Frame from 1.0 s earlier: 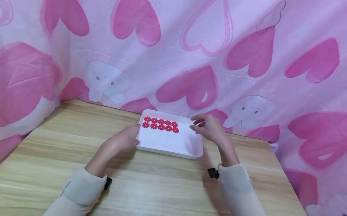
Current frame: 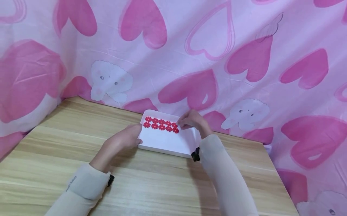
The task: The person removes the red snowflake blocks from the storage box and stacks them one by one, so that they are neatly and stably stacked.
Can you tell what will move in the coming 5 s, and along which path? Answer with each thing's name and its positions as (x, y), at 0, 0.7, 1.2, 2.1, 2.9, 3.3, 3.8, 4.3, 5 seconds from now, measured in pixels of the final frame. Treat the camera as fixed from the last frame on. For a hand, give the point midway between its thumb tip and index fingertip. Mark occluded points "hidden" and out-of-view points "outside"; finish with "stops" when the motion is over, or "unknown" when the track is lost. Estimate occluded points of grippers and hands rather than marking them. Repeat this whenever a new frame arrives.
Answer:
red snowflake block: (176, 131) (176, 130) (175, 131) (178, 130) (203, 128) (212, 133) (217, 141) stops
right hand: (178, 124) (176, 130) (176, 130) (180, 127) (205, 127) (215, 134) (219, 142) (217, 141) (207, 130)

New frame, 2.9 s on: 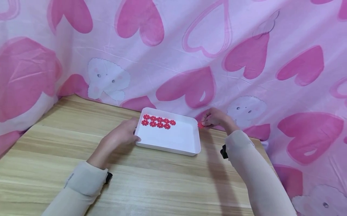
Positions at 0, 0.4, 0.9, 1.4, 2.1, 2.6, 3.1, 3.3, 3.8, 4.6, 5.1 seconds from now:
red snowflake block: (201, 125) (210, 131) (214, 138) stops
red snowflake block: (167, 126) (167, 126) (167, 126) (167, 126) (167, 126) (167, 126) (167, 126) (167, 126) (167, 127) (167, 126) (177, 127)
right hand: (203, 125) (213, 131) (217, 139) (215, 139) (205, 128) (192, 122) (179, 121) (175, 123) (167, 126) (168, 125) (179, 125)

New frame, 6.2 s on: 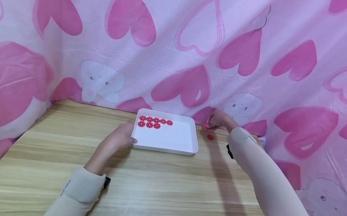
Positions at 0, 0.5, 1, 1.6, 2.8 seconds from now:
red snowflake block: (206, 127) (210, 135) (211, 137) (211, 136) hidden
right hand: (209, 127) (214, 135) (213, 137) (213, 136) (185, 119)

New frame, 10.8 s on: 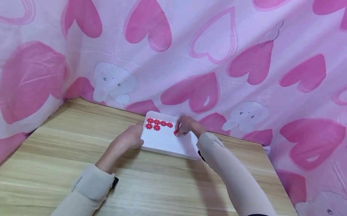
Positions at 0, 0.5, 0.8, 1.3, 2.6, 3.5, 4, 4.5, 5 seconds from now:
red snowflake block: (176, 132) (181, 132) (185, 130) (196, 129) (217, 140) (217, 142) (217, 142) hidden hidden
right hand: (177, 134) (182, 132) (186, 130) (197, 129) (220, 140) (212, 135) (197, 126) (179, 126) (165, 129)

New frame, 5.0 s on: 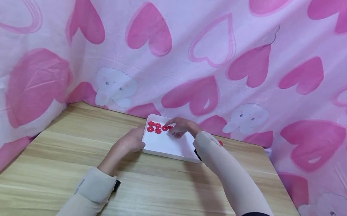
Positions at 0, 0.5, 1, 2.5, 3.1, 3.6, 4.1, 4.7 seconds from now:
red snowflake block: (165, 128) (166, 134) (169, 134) (206, 132) (217, 140) (217, 144) stops
right hand: (166, 131) (167, 136) (170, 134) (208, 132) (220, 139) (219, 144) (213, 136) (194, 127)

